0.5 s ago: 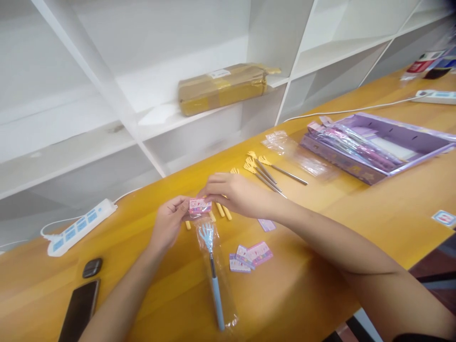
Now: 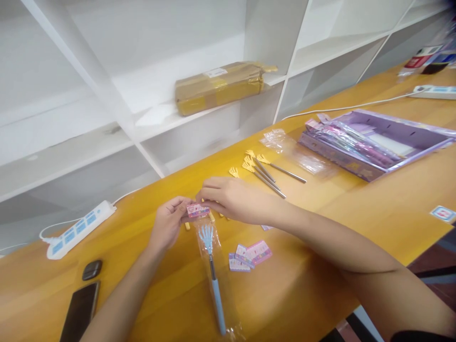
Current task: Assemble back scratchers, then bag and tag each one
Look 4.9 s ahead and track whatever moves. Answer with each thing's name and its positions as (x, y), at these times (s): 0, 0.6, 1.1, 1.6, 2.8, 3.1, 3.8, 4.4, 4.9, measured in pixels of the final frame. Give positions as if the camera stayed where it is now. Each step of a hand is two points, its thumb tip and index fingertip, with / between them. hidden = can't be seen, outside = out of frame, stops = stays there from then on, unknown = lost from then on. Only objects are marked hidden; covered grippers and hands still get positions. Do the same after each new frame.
blue back scratcher in clear bag: (214, 275) (214, 276) (217, 277) (216, 259) (216, 259) (216, 259) (214, 249) (209, 246) (299, 156)
pink paper tag: (198, 210) (198, 216) (202, 216) (200, 205) (193, 201) (193, 202) (189, 197) (182, 197) (281, 119)
left hand: (190, 200)/(194, 205) (191, 200)/(194, 204) (192, 200)/(195, 205) (209, 211)/(208, 204) (193, 203)/(199, 196) (193, 203)/(199, 198) (189, 198)/(194, 201) (181, 196)/(185, 196) (195, 211)/(207, 211)
right hand: (202, 205)/(198, 204) (197, 220)/(199, 213) (202, 206)/(200, 200) (205, 200)/(205, 202) (202, 210)/(208, 205) (202, 209)/(213, 205) (200, 215)/(223, 215) (210, 253)/(213, 243) (307, 172)/(309, 167)

